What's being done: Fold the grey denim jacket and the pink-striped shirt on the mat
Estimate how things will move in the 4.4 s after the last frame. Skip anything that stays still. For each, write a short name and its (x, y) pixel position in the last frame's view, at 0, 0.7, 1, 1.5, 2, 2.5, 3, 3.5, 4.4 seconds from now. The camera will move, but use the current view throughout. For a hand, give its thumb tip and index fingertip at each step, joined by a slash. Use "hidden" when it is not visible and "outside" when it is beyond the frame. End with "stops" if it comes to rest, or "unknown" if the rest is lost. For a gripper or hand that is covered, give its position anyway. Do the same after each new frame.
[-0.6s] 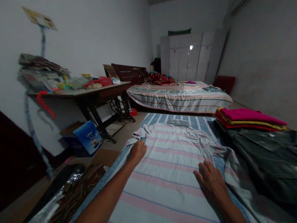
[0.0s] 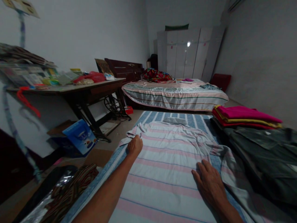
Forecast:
pink-striped shirt: (165, 168) (171, 160) (171, 160) (171, 160) (172, 155) (174, 156) (172, 159) (169, 161) (168, 156)
left hand: (140, 140)/(140, 140) (153, 143)/(151, 138) (156, 142)/(152, 137) (168, 141)/(164, 135) unknown
right hand: (195, 172)/(197, 168) (196, 168)/(197, 163) (198, 166)/(199, 160) (209, 160)/(209, 156) (205, 150)/(209, 157) (211, 152)/(213, 157) (209, 158)/(213, 160) (208, 163)/(212, 163) (219, 165)/(217, 164)

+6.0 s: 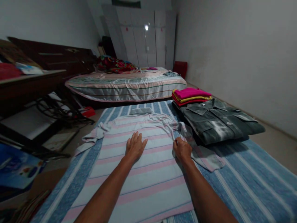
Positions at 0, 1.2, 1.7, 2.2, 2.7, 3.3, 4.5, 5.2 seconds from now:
pink-striped shirt: (138, 155) (139, 147) (142, 148) (142, 149) (144, 149) (143, 148) hidden (142, 147)
left hand: (146, 140)/(141, 135) (144, 130)/(141, 125) (144, 130)/(141, 125) unknown
right hand: (175, 142)/(176, 142) (174, 143)/(176, 142) (162, 114)/(166, 116) (165, 114)/(166, 115) (153, 115)/(155, 113) (150, 112)/(151, 112) unknown

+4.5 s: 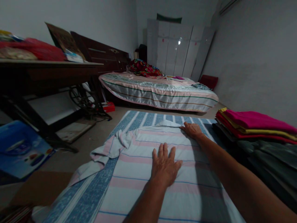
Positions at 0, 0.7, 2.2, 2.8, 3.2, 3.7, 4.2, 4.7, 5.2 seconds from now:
left hand: (182, 161)/(174, 148) (181, 160)/(176, 149) (178, 157)/(173, 146) (182, 156)/(173, 145) (186, 158)/(176, 146) (186, 158)/(175, 145) (188, 160)/(177, 148) (191, 164)/(178, 150) (193, 170)/(179, 154)

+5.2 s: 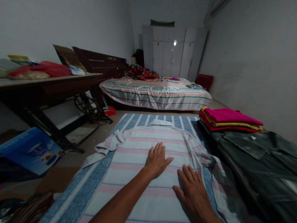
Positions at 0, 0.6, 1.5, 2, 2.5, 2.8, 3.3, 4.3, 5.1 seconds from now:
left hand: (172, 158)/(164, 147) (170, 151)/(164, 143) (174, 147)/(167, 139) (173, 146)/(169, 139) (173, 148)/(169, 140) (174, 148)/(169, 140) (149, 135)/(145, 133) (153, 133)/(153, 131) (154, 131)/(151, 127)
right hand: (176, 187)/(178, 172) (177, 188)/(178, 172) (177, 187)/(178, 171) (185, 171)/(185, 161) (175, 168)/(177, 156) (183, 171)/(187, 160) (182, 169)/(185, 159) stops

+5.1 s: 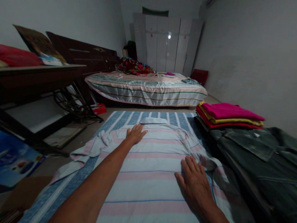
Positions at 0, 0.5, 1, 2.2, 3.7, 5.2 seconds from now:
left hand: (147, 131)/(144, 126) (149, 136)/(147, 130) (148, 137)/(145, 130) (138, 133)/(132, 128) (171, 169)/(168, 153) (181, 134)/(178, 130)
right hand: (179, 174)/(182, 162) (179, 174)/(182, 162) (179, 174)/(183, 162) (180, 173)/(183, 162) (179, 172)/(182, 161) (175, 173)/(176, 163)

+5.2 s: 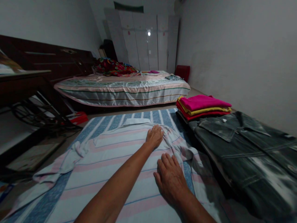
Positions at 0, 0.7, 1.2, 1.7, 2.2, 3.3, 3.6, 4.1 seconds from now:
pink-striped shirt: (130, 170) (130, 170) (130, 170) (130, 170) (130, 170) (134, 182) stops
left hand: (163, 132)/(161, 129) (157, 164)/(157, 154) (163, 190)/(156, 170) (164, 190)/(157, 170) (164, 190)/(158, 170) (186, 187)/(189, 176) (190, 188)/(189, 174) (193, 192)/(190, 173)
right hand: (156, 172)/(158, 163) (158, 172)/(159, 166) (160, 171)/(162, 170) outside/(202, 222) outside (205, 217)/(204, 215) (204, 222)/outside outside

